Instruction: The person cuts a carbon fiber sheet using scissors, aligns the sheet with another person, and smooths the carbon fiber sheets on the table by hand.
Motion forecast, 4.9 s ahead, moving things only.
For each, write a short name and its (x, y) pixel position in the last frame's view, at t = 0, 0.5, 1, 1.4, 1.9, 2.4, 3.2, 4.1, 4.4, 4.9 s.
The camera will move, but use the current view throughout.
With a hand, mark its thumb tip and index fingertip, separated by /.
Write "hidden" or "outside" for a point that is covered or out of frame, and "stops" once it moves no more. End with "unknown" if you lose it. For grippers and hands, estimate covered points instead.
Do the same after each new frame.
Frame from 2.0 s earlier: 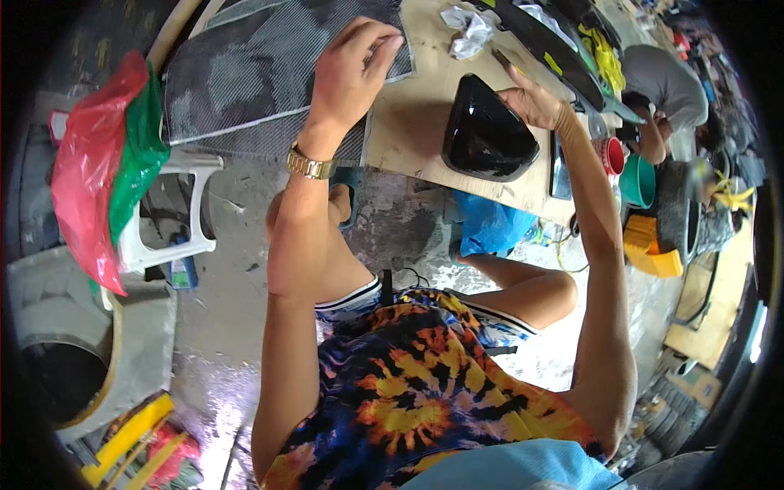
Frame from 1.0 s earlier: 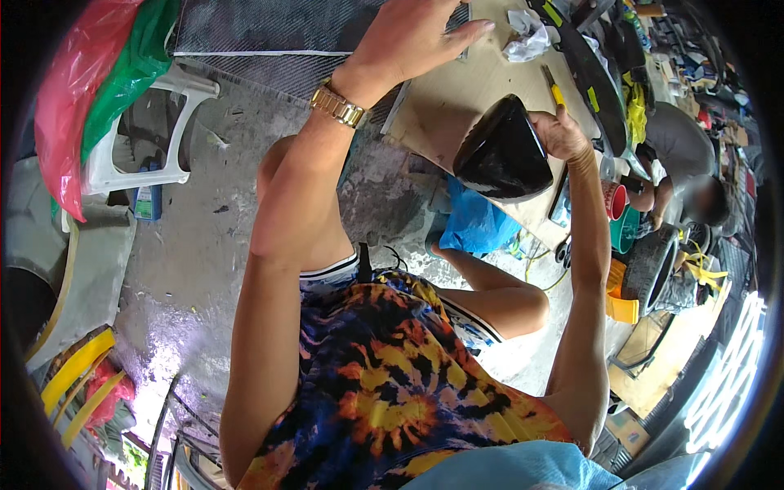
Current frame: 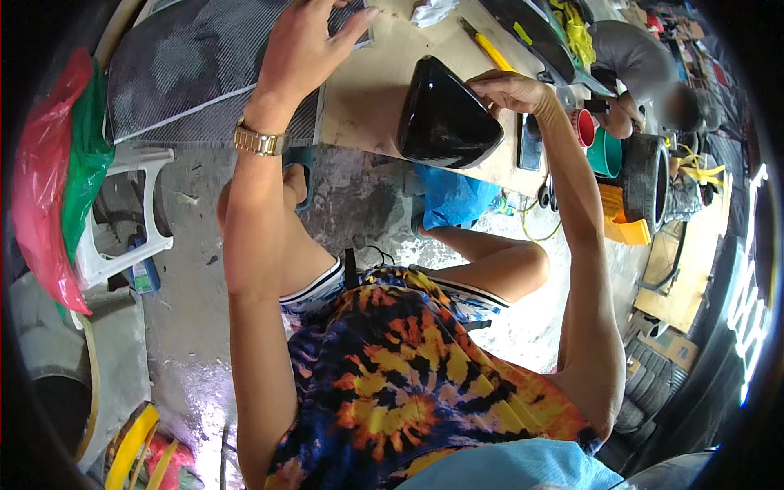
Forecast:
glossy black mirror cover: (446, 118) (447, 126) (447, 124) (448, 125) (455, 129) (455, 129) (452, 136) (456, 153) stops
large white-edged carbon fiber sheet: (211, 61) (211, 61) (211, 61) (211, 61) (211, 61) (211, 61) (211, 61) (211, 61) (211, 61) (243, 35)
left hand: (379, 9)/outside (364, 21)/outside (363, 17)/outside (374, 15)/outside (370, 162)/(379, 151) (373, 159)/(393, 161) (365, 159)/(401, 159) (382, 199)/(388, 196) (147, 120)/(165, 133) (122, 69)/(102, 79)
right hand: (475, 82)/(462, 89) (470, 90)/(452, 94) (476, 87)/(456, 103) (487, 65)/(458, 105) (563, 89)/(524, 87) (539, 111)/(512, 101) (465, 44)/(438, 88) (528, 53)/(501, 51) outside outside

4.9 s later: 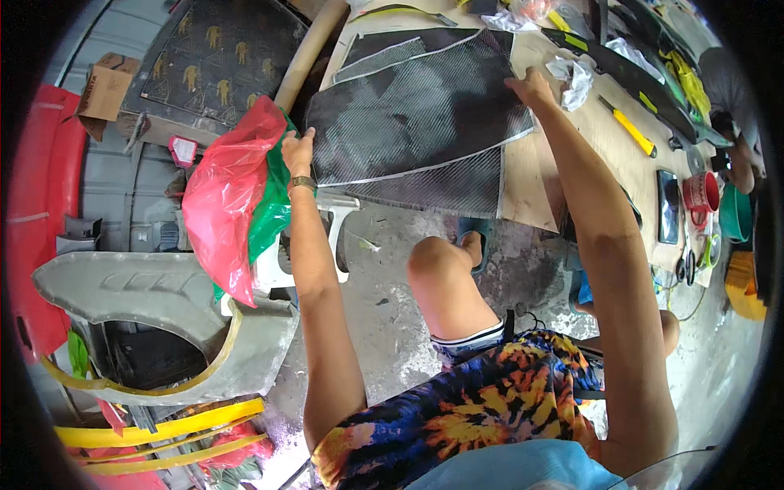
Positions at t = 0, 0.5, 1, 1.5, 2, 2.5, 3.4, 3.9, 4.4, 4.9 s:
large white-edged carbon fiber sheet: (419, 113) (413, 114) (606, 192) (631, 229) (669, 212) (630, 213) (615, 221) (587, 327) (592, 229) (598, 207)
left hand: (312, 126)/(292, 129) (276, 122)/(268, 125) (344, 118)/(346, 116) (452, 137)/(451, 125) (485, 104)/(480, 121) (467, 139)/(456, 147) (482, 170)/(470, 174) (460, 298)/(451, 285) (476, 178)/(462, 185) (482, 146)/(467, 154)
right hand: (507, 78)/(528, 75) (493, 60)/(506, 56) (690, 221)/(683, 215) (719, 245)/(715, 234) (747, 243)/(744, 234) (718, 245)/(715, 244) (699, 246)/(697, 244) (685, 338)/(680, 339) (678, 254)/(677, 247) (678, 234)/(674, 226)

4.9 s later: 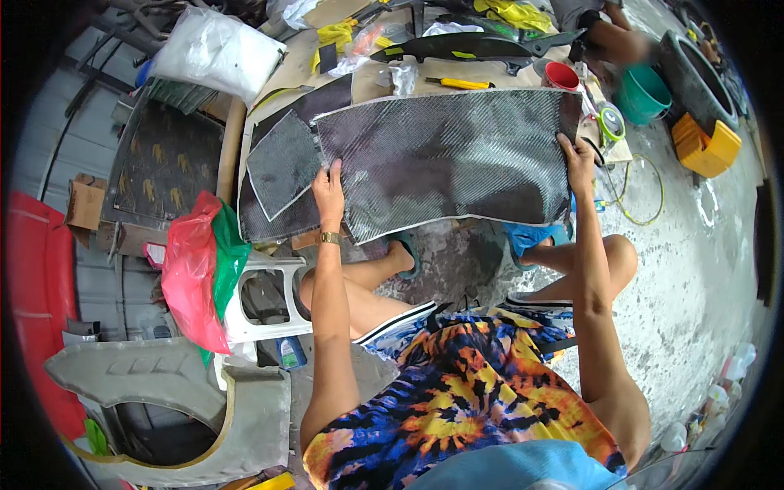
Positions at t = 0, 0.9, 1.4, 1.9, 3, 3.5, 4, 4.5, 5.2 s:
large white-edged carbon fiber sheet: (451, 157) (450, 156) (463, 218) (451, 184) (449, 168) (447, 109) (447, 134) (423, 161) (280, 182)
left hand: (339, 161)/(337, 173) (328, 178)/(335, 188) (344, 221)/(343, 220) (322, 191)/(319, 186) (292, 147)/(292, 152) (275, 88)/(272, 91) (309, 123)/(306, 127) (218, 189)/(212, 189) (172, 176)/(167, 174)
right hand: (559, 136)/(555, 134) (565, 126)/(560, 124) (586, 191)/(585, 185) (571, 145)/(568, 145) (591, 103)/(586, 100) (597, 29)/(592, 19) (577, 58)/(576, 51) (615, 82)/(617, 67) (343, 125)/(346, 120)

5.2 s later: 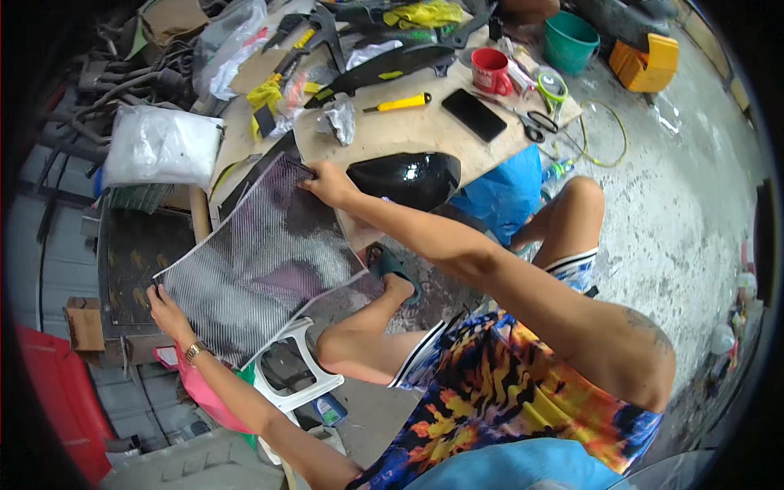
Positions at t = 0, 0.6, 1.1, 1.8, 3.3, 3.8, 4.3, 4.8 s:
large white-edged carbon fiber sheet: (260, 260) (285, 247) (279, 255) (284, 253) (293, 255) (298, 254) stops
left hand: (158, 286)/(153, 285) (205, 257)/(194, 250) (227, 300)/(210, 294) (239, 321)/(242, 319) (281, 249)/(268, 237) (254, 231)/(250, 224) (257, 229)/(253, 224) (267, 224)/(263, 216)
right hand: (298, 187)/(299, 180) (316, 215)/(317, 178) (339, 236)/(331, 223) (349, 234)/(354, 241) (368, 243)/(379, 253) (361, 258)/(372, 269) (341, 285)/(347, 295) (334, 286)/(340, 295)

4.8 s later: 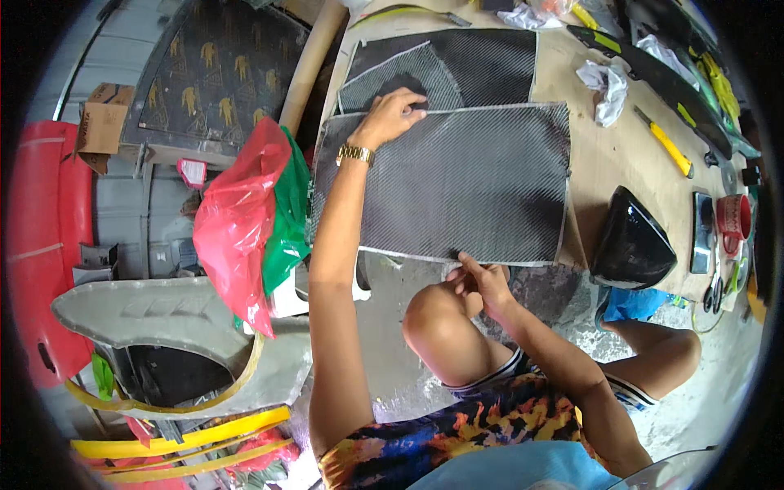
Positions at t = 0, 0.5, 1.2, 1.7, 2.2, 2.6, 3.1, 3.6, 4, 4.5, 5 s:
large white-edged carbon fiber sheet: (448, 184) (451, 186) (434, 191) (430, 189) (430, 193) (429, 192) (435, 191) (414, 186) (469, 217) (625, 266) (681, 280)
left hand: (424, 114)/(423, 99) (418, 113)/(414, 115) (340, 132)/(331, 123) (316, 136)/(320, 135) (312, 156)/(312, 166) (308, 177)/(310, 185) (315, 176)/(318, 182) (273, 193)/(278, 193) (246, 219)/(250, 212) (411, 214)/(416, 208) (430, 201)/(436, 205)
right hand: (462, 255)/(459, 267) (465, 260)/(461, 272) (535, 168)/(555, 130) (552, 144)/(562, 139) (547, 139)/(555, 143) (549, 144)/(556, 156) (551, 144)/(557, 153) (554, 151)/(563, 163) (679, 195)/(679, 224) (730, 277)/(726, 299) unknown

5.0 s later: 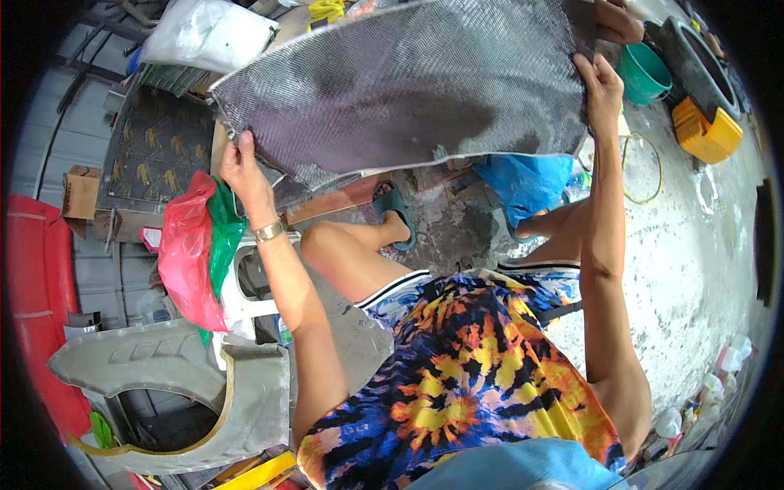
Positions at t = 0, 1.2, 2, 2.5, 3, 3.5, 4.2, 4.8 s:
large white-edged carbon fiber sheet: (410, 88) (429, 112) (442, 115) (437, 112) (442, 118) (440, 115) stops
left hand: (246, 131)/(253, 136) (291, 140)/(299, 147) (314, 128)/(317, 141) (313, 132)/(316, 149) (321, 140)/(324, 151) (319, 139)/(323, 154) (322, 136)/(322, 154) (323, 133)/(325, 149)
right hand: (577, 57)/(591, 78) (581, 70)/(575, 71) (583, 69)/(585, 79) (582, 68)/(586, 82) (578, 74)/(580, 85) (572, 73)/(574, 84) (567, 71)/(571, 82) (566, 71)/(570, 83)

